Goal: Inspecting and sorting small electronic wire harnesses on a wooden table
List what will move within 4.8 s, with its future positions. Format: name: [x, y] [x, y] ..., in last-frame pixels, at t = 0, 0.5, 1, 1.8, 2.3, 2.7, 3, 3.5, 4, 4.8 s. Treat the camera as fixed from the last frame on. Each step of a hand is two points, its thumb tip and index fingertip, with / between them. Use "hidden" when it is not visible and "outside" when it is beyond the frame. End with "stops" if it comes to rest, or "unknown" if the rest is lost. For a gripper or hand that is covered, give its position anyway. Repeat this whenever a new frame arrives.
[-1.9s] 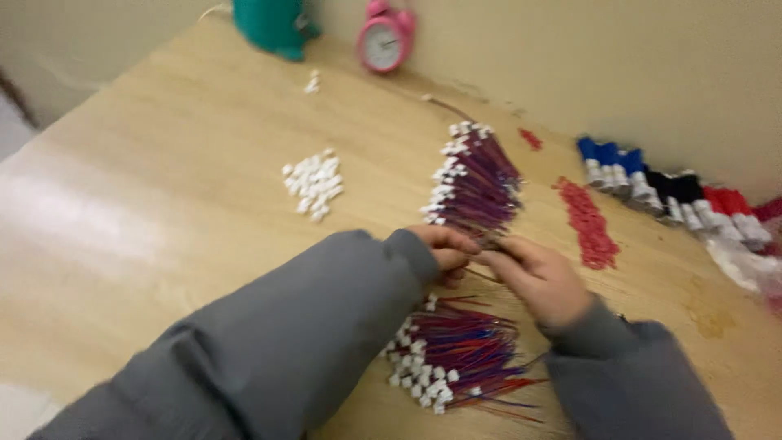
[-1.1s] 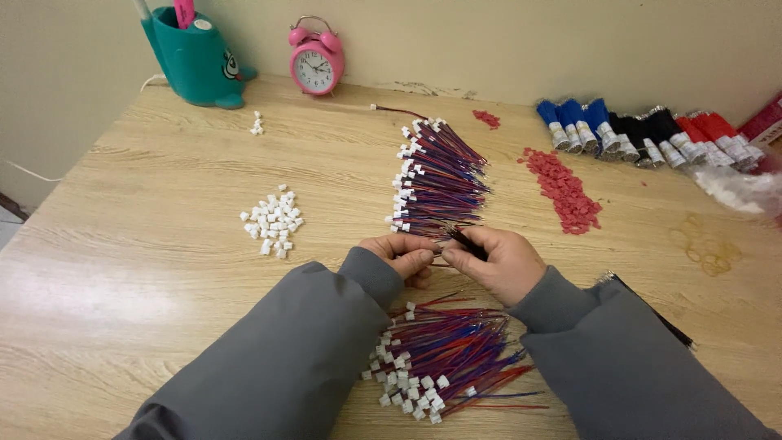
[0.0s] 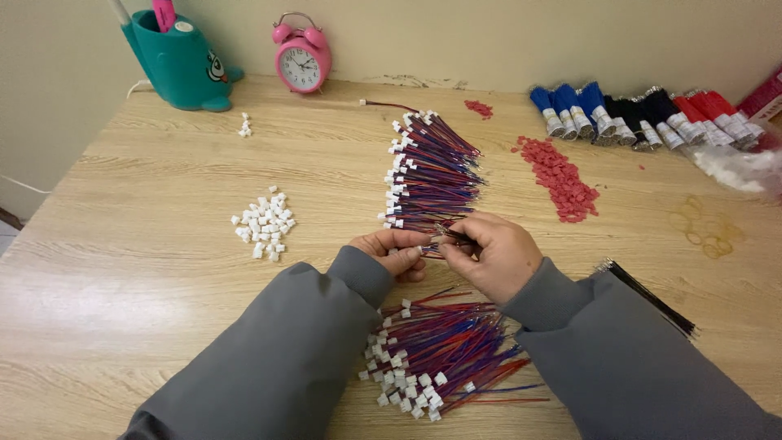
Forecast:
small bunch of black wires: [461, 240] [462, 239] [460, 241] [454, 243] [444, 177] [435, 227] [434, 239] [454, 233] [451, 234] [450, 238]
red and blue wire harness with white plug: [437, 253] [437, 253] [436, 254] [435, 255] [457, 247] hidden hidden hidden hidden hidden
red and blue wire harness with white plug: hidden hidden hidden hidden [447, 264] [434, 259] [428, 252] [431, 249] [428, 247] [424, 238]
left hand: [419, 251]/[424, 241] [418, 253]/[422, 241] [421, 252]/[424, 241] [422, 256]/[424, 243] [414, 245]/[420, 235] [413, 231]/[418, 229] [414, 235]/[418, 233] [413, 234]/[418, 236] [416, 235]/[417, 240] [403, 224]/[412, 219]
right hand: [449, 246]/[450, 243] [446, 248]/[450, 245] [445, 249]/[447, 246] [440, 249]/[441, 246] [435, 182]/[434, 183] [432, 241]/[429, 239] [432, 245]/[430, 244] [432, 238]/[433, 235] [427, 239]/[430, 234] [428, 247]/[428, 249]

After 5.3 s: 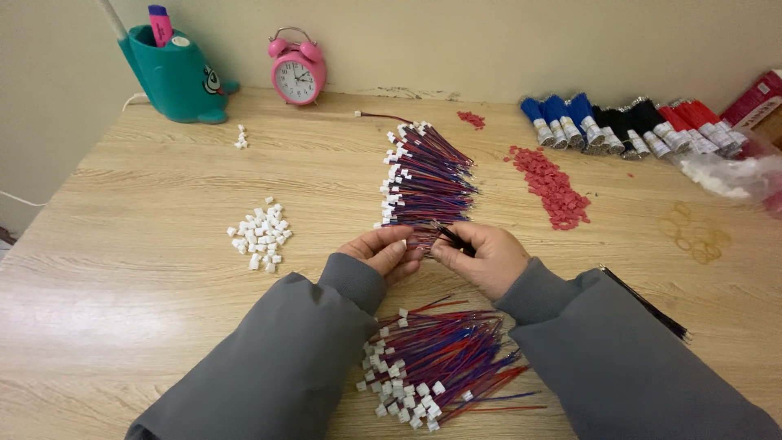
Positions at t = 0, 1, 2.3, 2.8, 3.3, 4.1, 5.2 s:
small bunch of black wires: [456, 240] [453, 242] [437, 261] [443, 273] [452, 261] [462, 240] [444, 248]
red and blue wire harness with white plug: hidden hidden hidden [432, 281] [433, 267] [430, 256] [425, 257]
left hand: [402, 244]/[409, 233] [410, 250]/[410, 234] [400, 242]/[397, 226] [406, 250]/[414, 244] [420, 263]/[423, 259] [407, 246]/[413, 248] [411, 246]/[417, 254]
right hand: [436, 251]/[437, 248] [438, 252]/[443, 250] [427, 263]/[429, 263] [436, 282]/[439, 279] [433, 277]/[439, 272] [439, 250]/[437, 244] [429, 257]/[437, 258]

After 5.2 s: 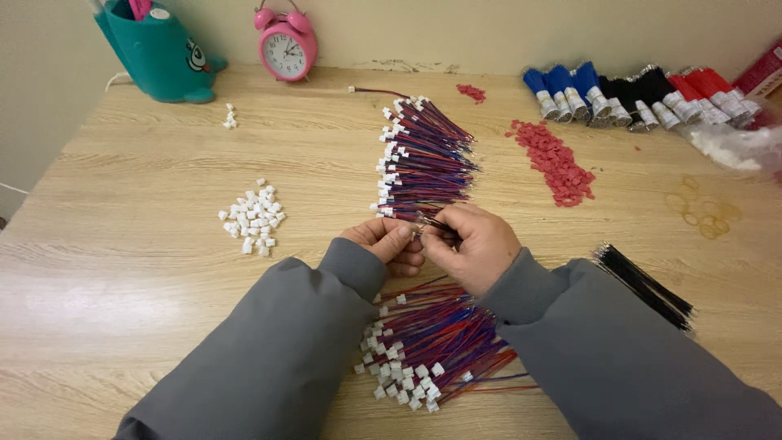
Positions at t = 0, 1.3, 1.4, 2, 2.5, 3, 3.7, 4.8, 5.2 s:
small bunch of black wires: [442, 227] [450, 238] [453, 235] [442, 225] [457, 224] [460, 219] [454, 219] [425, 258] [427, 272]
red and blue wire harness with white plug: hidden [434, 257] [431, 245] [436, 251] [435, 245] [430, 235] [426, 233] [427, 235] [440, 236]
left hand: [408, 226]/[415, 235] [404, 219]/[410, 223] [408, 224]/[410, 227] [411, 230]/[416, 232] [416, 232]/[416, 232] [409, 230]/[415, 225] [406, 226]/[414, 226] [395, 219]/[392, 205] [394, 220]/[397, 207]
right hand: [426, 238]/[435, 239] [444, 249]/[451, 244] [448, 250]/[453, 245] [438, 235]/[440, 243] [434, 232]/[436, 230] [438, 232]/[438, 229] [436, 226]/[436, 223] [423, 268]/[415, 264] [430, 286]/[437, 273]

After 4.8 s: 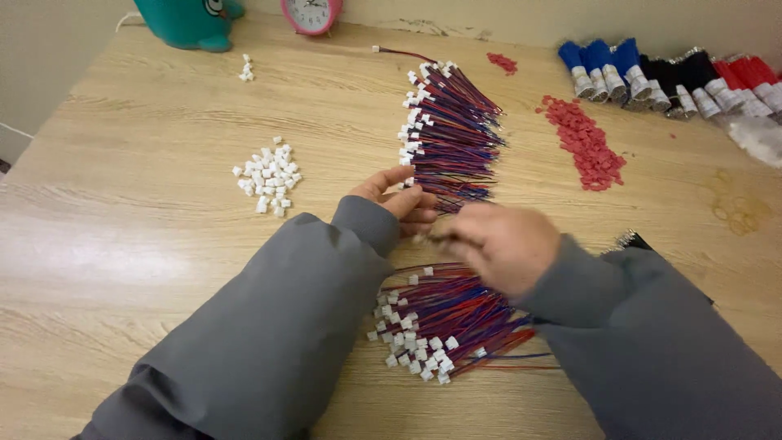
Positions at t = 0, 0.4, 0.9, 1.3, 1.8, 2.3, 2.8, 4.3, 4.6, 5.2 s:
small bunch of black wires: [447, 231] [444, 247] [465, 219] [455, 226] [472, 203] [457, 201] [476, 198] [486, 173] [437, 253] [473, 217]
red and blue wire harness with white plug: hidden [444, 260] [460, 230] [434, 222] [445, 208] [448, 206] [448, 205] [460, 214] [465, 208] hidden
red and blue wire harness with white plug: hidden hidden hidden hidden hidden hidden hidden hidden [436, 278] [458, 224]
left hand: [416, 189]/[412, 175] [414, 190]/[416, 178] [418, 200]/[420, 201] [423, 202]/[419, 195] [429, 203]/[432, 197] [433, 207]/[432, 200] [427, 202]/[433, 196] [421, 202]/[424, 191] [419, 201]/[422, 178] [436, 207]/[441, 207]
right hand: [444, 241]/[436, 237] [446, 261]/[454, 248] [457, 229]/[468, 225] [438, 236]/[435, 234] [458, 217]/[461, 215] [459, 203]/[457, 213] [454, 207]/[456, 205] [478, 178]/[478, 174] [444, 275]/[450, 251] [466, 228]/[472, 225]

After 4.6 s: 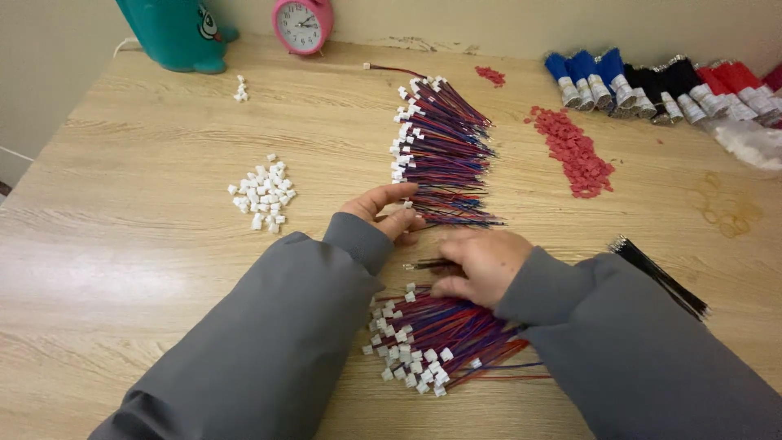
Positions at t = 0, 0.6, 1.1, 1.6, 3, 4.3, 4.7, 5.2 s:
small bunch of black wires: [430, 264] [465, 227] [456, 216] [471, 211] [455, 205] [447, 210] [449, 212] [472, 207]
red and blue wire harness with white plug: [430, 288] [451, 234] [455, 241] [455, 240] [438, 218] hidden hidden hidden
red and blue wire harness with white plug: hidden [444, 279] [444, 279] [444, 279] [444, 279] [446, 244] [448, 235] [449, 233]
left hand: [412, 213]/[414, 190] [427, 218]/[434, 218] [426, 231]/[429, 222] [425, 224]/[426, 219] [421, 212]/[420, 198] [420, 216]/[424, 206] [422, 214]/[422, 210] [417, 213]/[423, 212]
right hand: [437, 286]/[444, 262] [458, 239]/[464, 235] [452, 219]/[453, 228] [448, 219]/[448, 221] [453, 209]/[448, 206] [448, 218]/[445, 224] [446, 218]/[446, 223] [449, 217]/[451, 215]

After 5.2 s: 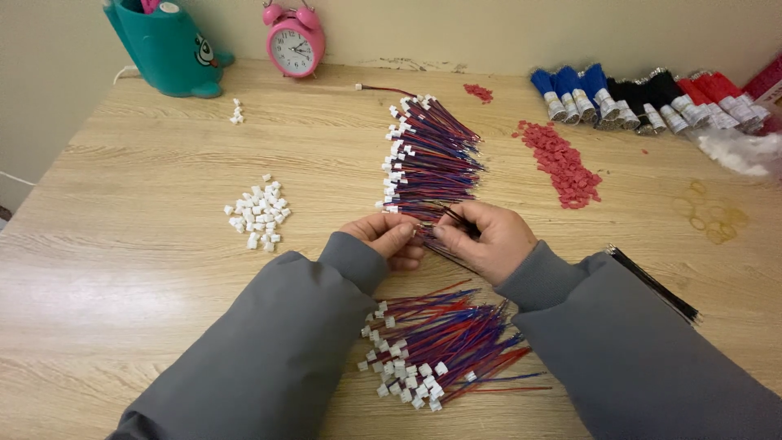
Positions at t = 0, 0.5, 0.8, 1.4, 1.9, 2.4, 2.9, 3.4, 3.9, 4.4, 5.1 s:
small bunch of black wires: [462, 221] [457, 222] [455, 222] [443, 213] [420, 287] [446, 239] [440, 233] [462, 219] [456, 224] [450, 230] [447, 233]
red and blue wire harness with white plug: hidden hidden hidden hidden hidden [436, 250] [435, 249] [441, 248] [430, 239] stops
left hand: [409, 228]/[415, 227] [406, 223]/[415, 226] [410, 223]/[418, 228] [410, 220]/[413, 225] [405, 217]/[403, 209] [412, 224]/[417, 234] [419, 239]/[421, 237] [413, 239]/[420, 232] [411, 234]/[420, 233] [409, 230]/[419, 230] [416, 237]/[423, 235]
right hand: [439, 231]/[441, 229] [439, 239]/[441, 234] [437, 238]/[444, 239] [441, 217]/[437, 221] [417, 302]/[418, 284] [447, 254]/[456, 249] [442, 242]/[441, 244] [442, 236]/[444, 229] [438, 239]/[439, 233] [434, 239]/[442, 241] [431, 242]/[441, 241]

